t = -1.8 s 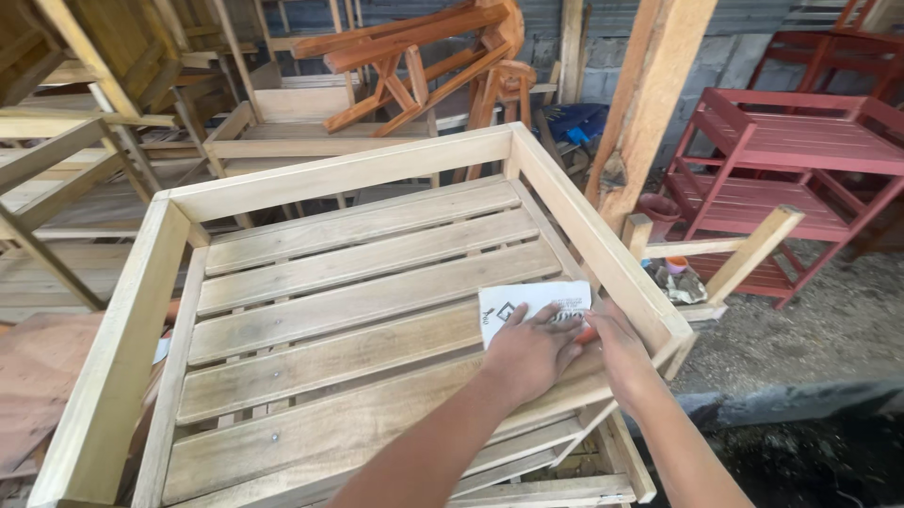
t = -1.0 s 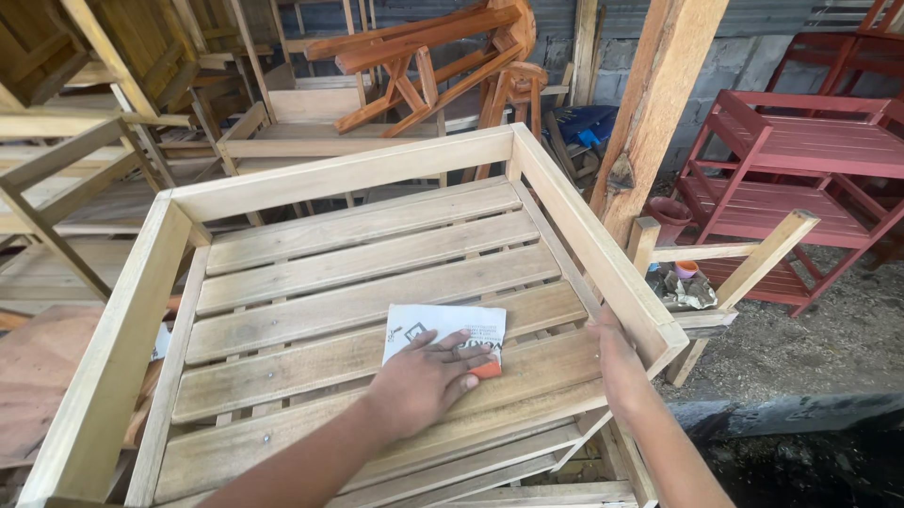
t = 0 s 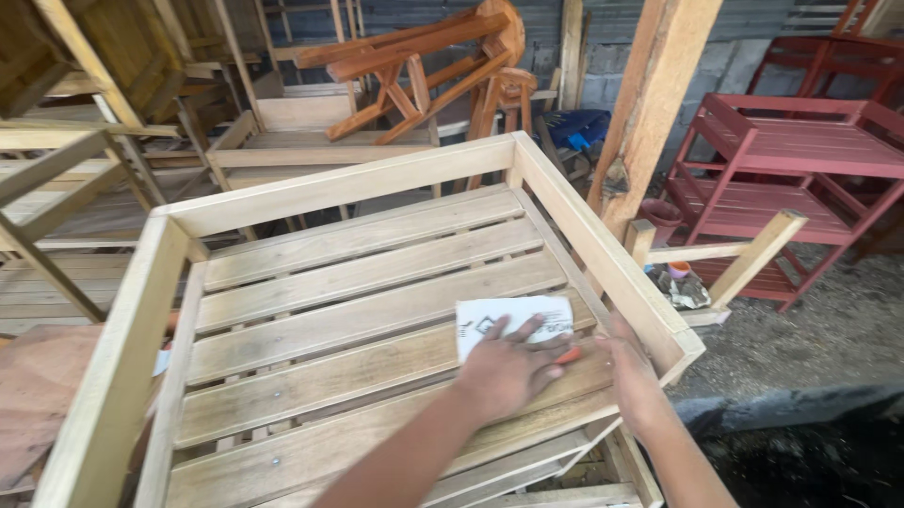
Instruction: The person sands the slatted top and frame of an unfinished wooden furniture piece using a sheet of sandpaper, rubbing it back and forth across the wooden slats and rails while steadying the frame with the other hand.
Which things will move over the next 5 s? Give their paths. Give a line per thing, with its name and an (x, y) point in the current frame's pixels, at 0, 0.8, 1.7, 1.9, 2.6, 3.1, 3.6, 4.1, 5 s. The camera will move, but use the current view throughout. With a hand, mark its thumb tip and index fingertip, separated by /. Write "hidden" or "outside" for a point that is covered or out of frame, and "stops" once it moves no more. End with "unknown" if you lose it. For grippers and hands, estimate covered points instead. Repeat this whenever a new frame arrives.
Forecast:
white-backed orange sandpaper sheet: (516, 327) (543, 315) (413, 355) (530, 317) (532, 311) (488, 307) (504, 310) (523, 304) (486, 320)
left hand: (560, 375)/(570, 347) (582, 358)/(587, 337) (466, 392)/(482, 360) (572, 360)/(578, 334) (583, 348)/(582, 331) (533, 333)/(541, 312) (556, 336)/(562, 312) (574, 333)/(576, 317) (536, 342)/(538, 325)
right hand: (603, 337)/(612, 307) (604, 334)/(604, 307) (576, 329)/(616, 287) (596, 319)/(607, 294) (597, 313)/(601, 301) (579, 335)/(609, 297) (597, 305)/(606, 299) (602, 311)/(591, 319) (604, 309)/(610, 306)

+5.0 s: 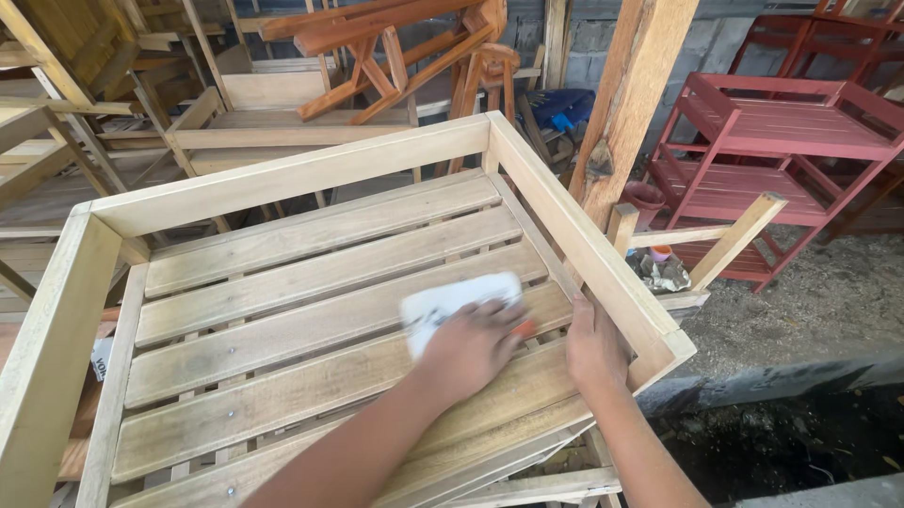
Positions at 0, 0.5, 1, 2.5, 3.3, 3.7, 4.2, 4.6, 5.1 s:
white-backed orange sandpaper sheet: (463, 313) (419, 314) (234, 349) (480, 262) (229, 404) (348, 368) (449, 347) (435, 282) (369, 346)
left hand: (515, 335)/(517, 316) (471, 339)/(485, 319) (290, 363)/(307, 332) (532, 258)/(523, 238) (280, 393)/(290, 378) (397, 384)/(402, 358) (460, 353)/(460, 345) (322, 346)/(319, 328) (252, 427)/(228, 389)
right hand: (585, 299)/(591, 295) (569, 303)/(593, 293) (556, 307)/(588, 289) (540, 306)/(564, 300) (540, 294)/(577, 267) (464, 337)/(448, 303) (492, 345)/(483, 271) (460, 304)/(467, 307) (336, 403)/(324, 371)

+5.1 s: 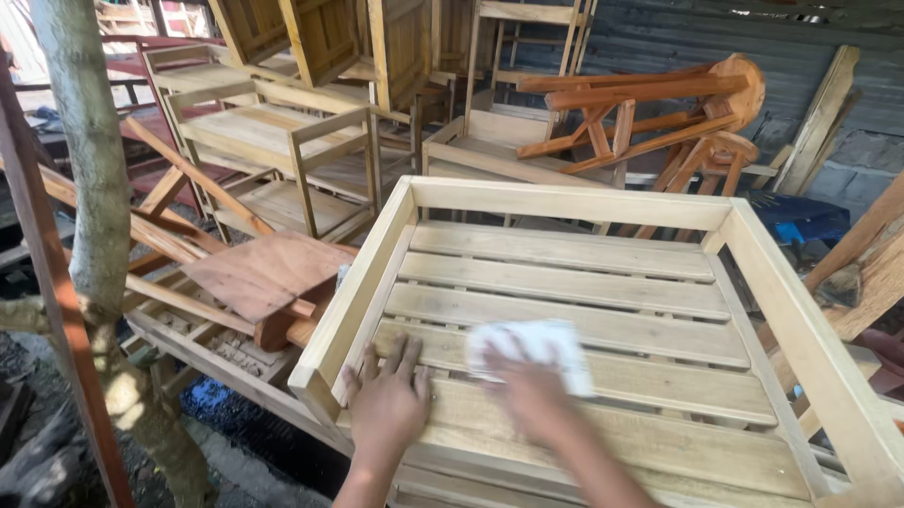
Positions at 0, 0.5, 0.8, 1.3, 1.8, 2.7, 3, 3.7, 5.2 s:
white-backed orange sandpaper sheet: (530, 356) (649, 391) (467, 332) (447, 341) (446, 339) (507, 350) (428, 330) (438, 340) (416, 329)
left hand: (427, 371)/(419, 336) (409, 369)/(400, 339) (389, 363)/(372, 334) (376, 371)/(359, 349) (372, 375)/(357, 344) (363, 370)/(355, 337) (370, 364)/(360, 339) (373, 376)/(362, 348) (379, 374)/(363, 345)
right hand: (488, 388)/(485, 358) (595, 407)/(583, 379) (435, 363)/(416, 343) (418, 382)/(397, 363) (413, 375)/(397, 358) (469, 381)/(449, 367) (398, 356)/(378, 341) (402, 371)/(398, 350) (386, 356)/(373, 342)

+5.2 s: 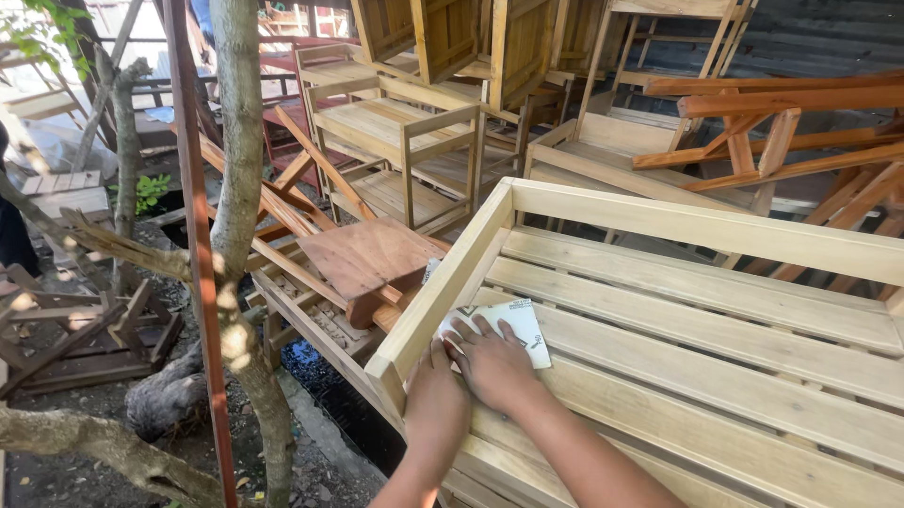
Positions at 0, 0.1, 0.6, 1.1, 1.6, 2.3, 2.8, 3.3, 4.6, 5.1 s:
white-backed orange sandpaper sheet: (494, 336) (514, 343) (715, 421) (853, 481) (744, 442) (591, 403) (465, 368) (493, 346) (533, 355) (566, 368)
left hand: (452, 374)/(440, 341) (448, 375)/(438, 341) (453, 364)/(445, 338) (457, 364)/(455, 340) (458, 364)/(457, 337) (557, 374)/(563, 350) (507, 383)/(510, 361) (526, 380)/(525, 368) (543, 382)/(558, 381) (578, 409)/(593, 407)
right hand: (461, 357)/(450, 340) (484, 367)/(472, 351) (662, 436)/(643, 397) (791, 467)/(772, 428) (694, 433)/(706, 405) (611, 369)/(583, 365) (731, 471)/(740, 435) (744, 478)/(747, 452) (743, 481)/(737, 440) (733, 482)/(726, 443)

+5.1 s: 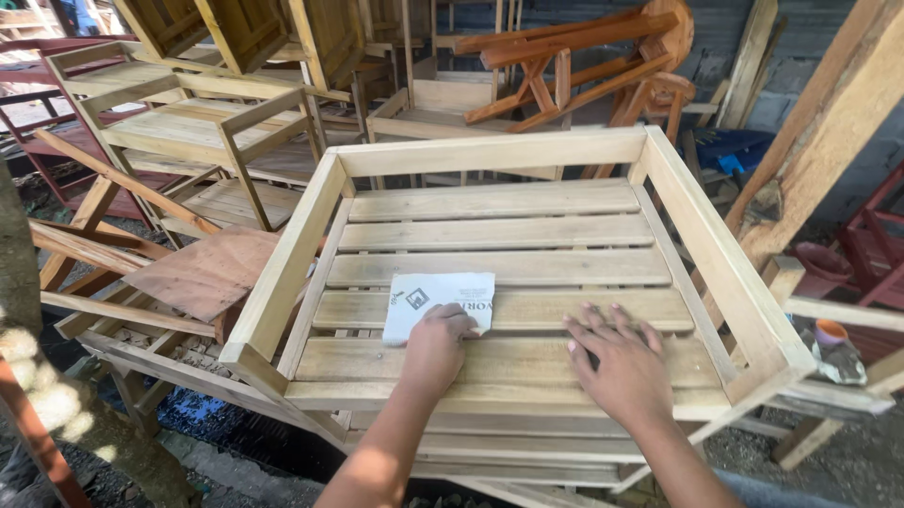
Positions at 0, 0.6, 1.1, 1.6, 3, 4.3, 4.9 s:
white-backed orange sandpaper sheet: (439, 306) (399, 306) (404, 305) (505, 304) (574, 301) (443, 305) (466, 304)
left hand: (458, 336)/(469, 330) (417, 331)/(430, 325) (425, 334)/(435, 327) (522, 337)/(539, 332) (596, 335)/(610, 332) (462, 325)/(474, 318) (494, 333)/(512, 310)
right hand: (575, 343)/(567, 318) (559, 348)/(557, 340) (554, 349)/(554, 338) (576, 344)/(574, 333) (635, 358)/(637, 340) (632, 366)/(644, 340) (598, 359)/(614, 348)

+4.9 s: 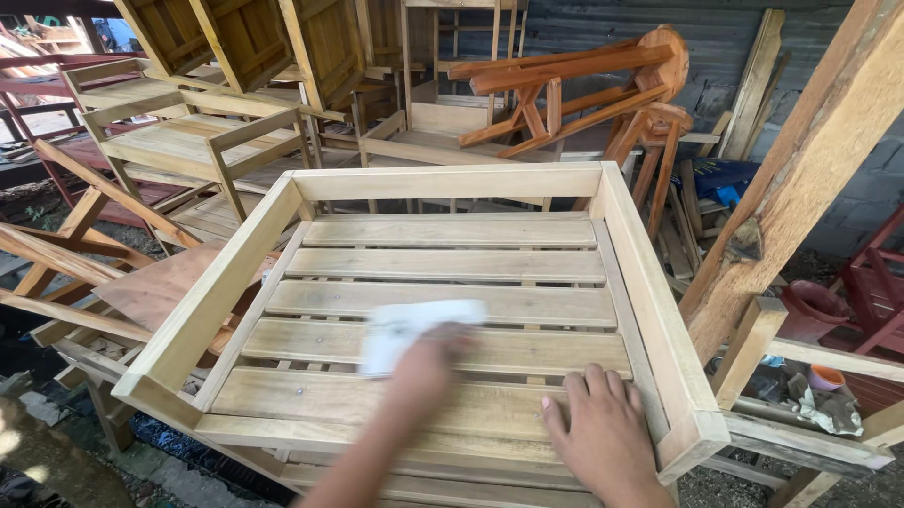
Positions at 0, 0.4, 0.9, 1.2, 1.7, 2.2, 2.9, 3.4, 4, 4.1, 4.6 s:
white-backed orange sandpaper sheet: (420, 334) (392, 340) (259, 348) (430, 346) (389, 346) (417, 344) (336, 360) (323, 347) (428, 343) (442, 339) (412, 331)
left hand: (446, 366)/(467, 343) (440, 340)/(446, 337) (314, 331)/(323, 327) (457, 377)/(466, 362) (419, 373)/(429, 354) (440, 361)/(452, 349) (393, 348)/(391, 337) (379, 351)/(378, 352) (449, 362)/(451, 341) (450, 366)/(457, 345) (430, 365)/(442, 351)
right hand: (548, 401)/(568, 389) (542, 400)/(567, 385) (556, 392)/(580, 382) (566, 388)/(588, 384) (570, 386)/(590, 378) (558, 385)/(578, 372) (550, 382)/(574, 373) (555, 383)/(579, 375) (565, 385)/(587, 376) stops

